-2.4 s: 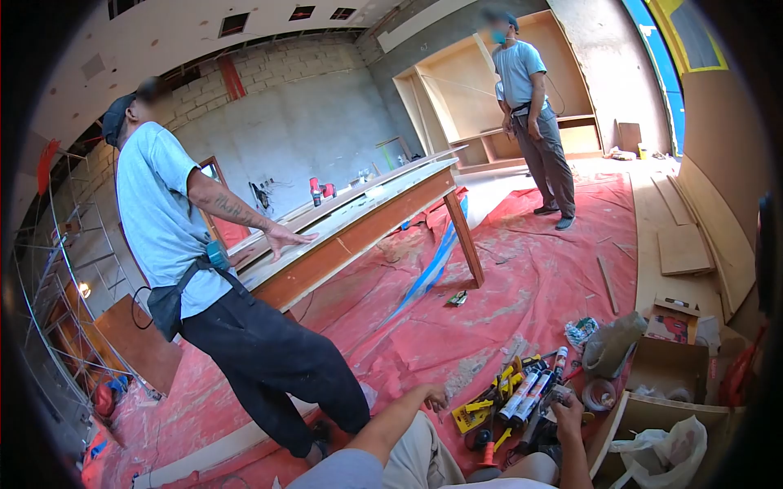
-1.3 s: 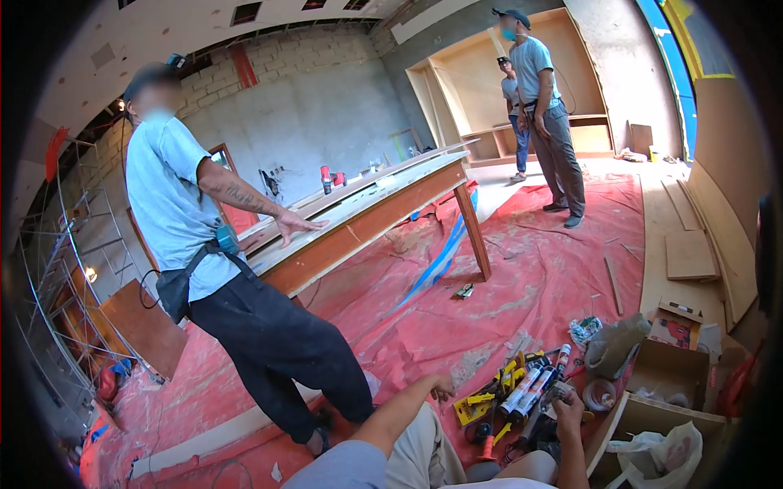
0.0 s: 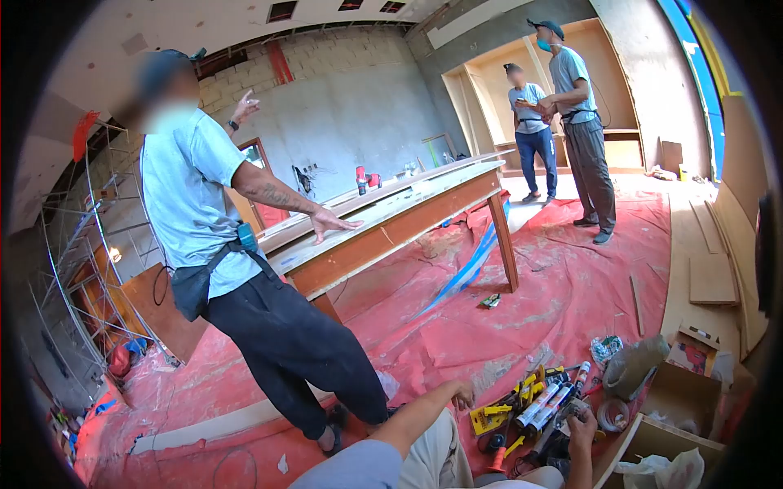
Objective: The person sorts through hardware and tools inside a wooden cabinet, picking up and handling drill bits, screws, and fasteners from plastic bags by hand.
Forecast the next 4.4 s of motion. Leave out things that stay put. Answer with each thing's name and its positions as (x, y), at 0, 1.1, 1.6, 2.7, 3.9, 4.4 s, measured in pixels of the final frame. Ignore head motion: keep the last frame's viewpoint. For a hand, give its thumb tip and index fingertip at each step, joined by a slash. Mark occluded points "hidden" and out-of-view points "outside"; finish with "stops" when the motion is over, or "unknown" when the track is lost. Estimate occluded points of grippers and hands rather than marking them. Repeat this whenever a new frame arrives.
left hand: (471, 409)/(472, 406) (472, 408)/(471, 406) (471, 408)/(471, 406) (466, 404)/(461, 406) (452, 408)/(447, 407) (460, 405)/(459, 403)

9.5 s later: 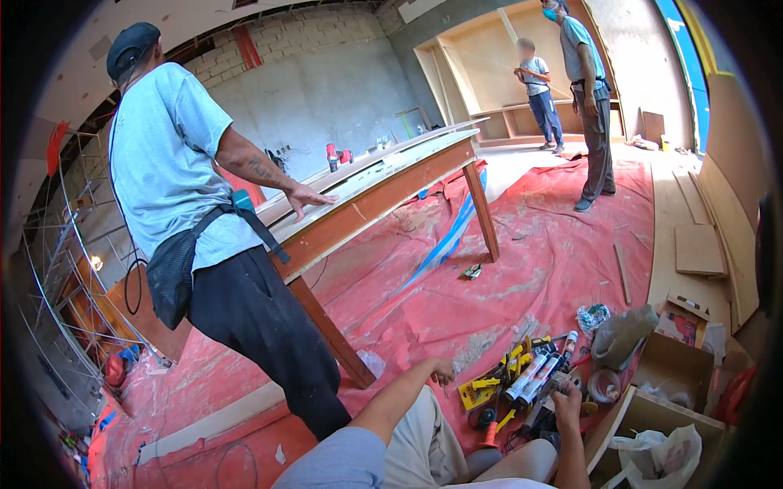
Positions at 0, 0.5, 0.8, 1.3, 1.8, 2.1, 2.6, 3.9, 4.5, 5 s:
bunch of small metal hardware packets: (560, 383) (561, 383) (561, 383) (560, 383) (560, 383) (561, 383) (561, 383) (580, 381) (597, 370) (597, 369)
left hand: (452, 382)/(453, 381) (452, 384)/(453, 382) (451, 385)/(452, 384) (452, 384)/(452, 382) (454, 381)/(454, 380) (457, 379)/(453, 381) (458, 378)/(454, 380) (484, 369)/(481, 372) (599, 338)/(593, 323) (604, 326)/(599, 333)
right hand: (554, 393)/(553, 386) (554, 393)/(555, 387) (554, 393)/(554, 387) (553, 393)/(555, 387) (553, 392)/(556, 386) (553, 392)/(556, 387) (552, 392)/(556, 387) (577, 383)/(579, 378) (589, 376)/(592, 374) (589, 378)/(592, 374)

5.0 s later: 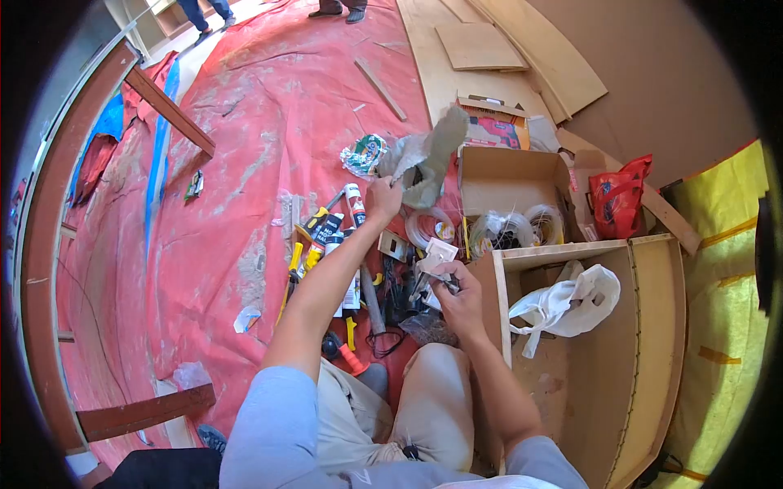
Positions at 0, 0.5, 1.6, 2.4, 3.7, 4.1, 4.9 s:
bunch of small metal hardware packets: (438, 263) (440, 268) (432, 186) hidden hidden hidden hidden
grey-green plastic bag of screws: (423, 161) (417, 170) (412, 168) (418, 169) (452, 186) stops
dark work gloves with blue cuff: hidden hidden hidden hidden (499, 480) (499, 480) (520, 473)
left hand: (401, 178)/(395, 186) (401, 192)/(395, 184) (393, 167)/(398, 170) (384, 168)/(391, 172) (508, 248)/(506, 226) (501, 237)/(496, 215) (499, 234)/(496, 211)
right hand: (434, 281)/(436, 275) (444, 271)/(443, 258) (429, 183)/(428, 177) (425, 180)/(424, 173) (517, 480)/(526, 473) (504, 475)/(526, 469) (497, 484)/(500, 479)

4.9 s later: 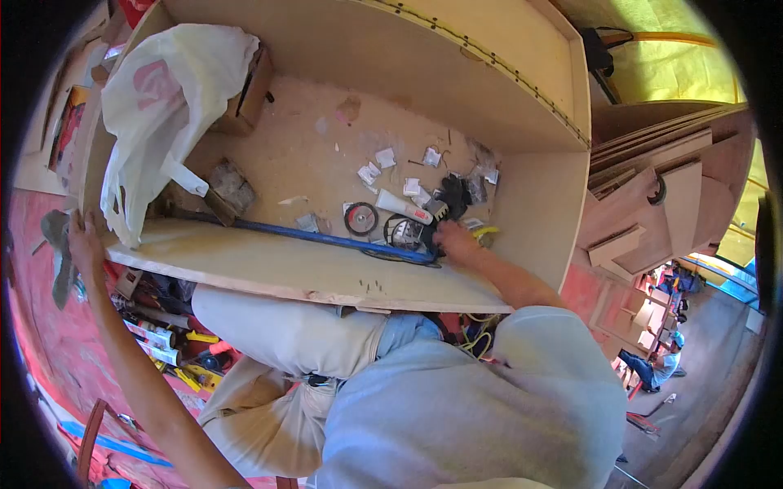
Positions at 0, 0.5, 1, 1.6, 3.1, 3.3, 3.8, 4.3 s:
white plastic bag with red logo: (168, 110) (168, 110) (168, 110) (168, 110) (143, 105) (155, 66) (189, 82) (196, 97)
dark work gloves with blue cuff: (449, 203) (436, 198) (354, 68) (116, 112) (123, 98) (123, 98) hidden hidden
clear pack of screws: (475, 188) (475, 188) (475, 188) hidden (412, 160) (90, 129) hidden hidden
left hand: (87, 211)/(75, 207) (88, 211)/(78, 206) (88, 217)/(78, 210) (95, 220)/(73, 216) (76, 171)/(84, 174) (71, 101)/(78, 93) (137, 200)/(131, 204) (137, 207)/(131, 208)
right hand: (444, 239)/(438, 232) (461, 207)/(466, 201) (425, 51)/(387, 39) (164, 52)/(141, 50) (421, 173)/(423, 158) (234, 128)/(230, 51) (430, 188)/(429, 172) (468, 175)/(470, 161)

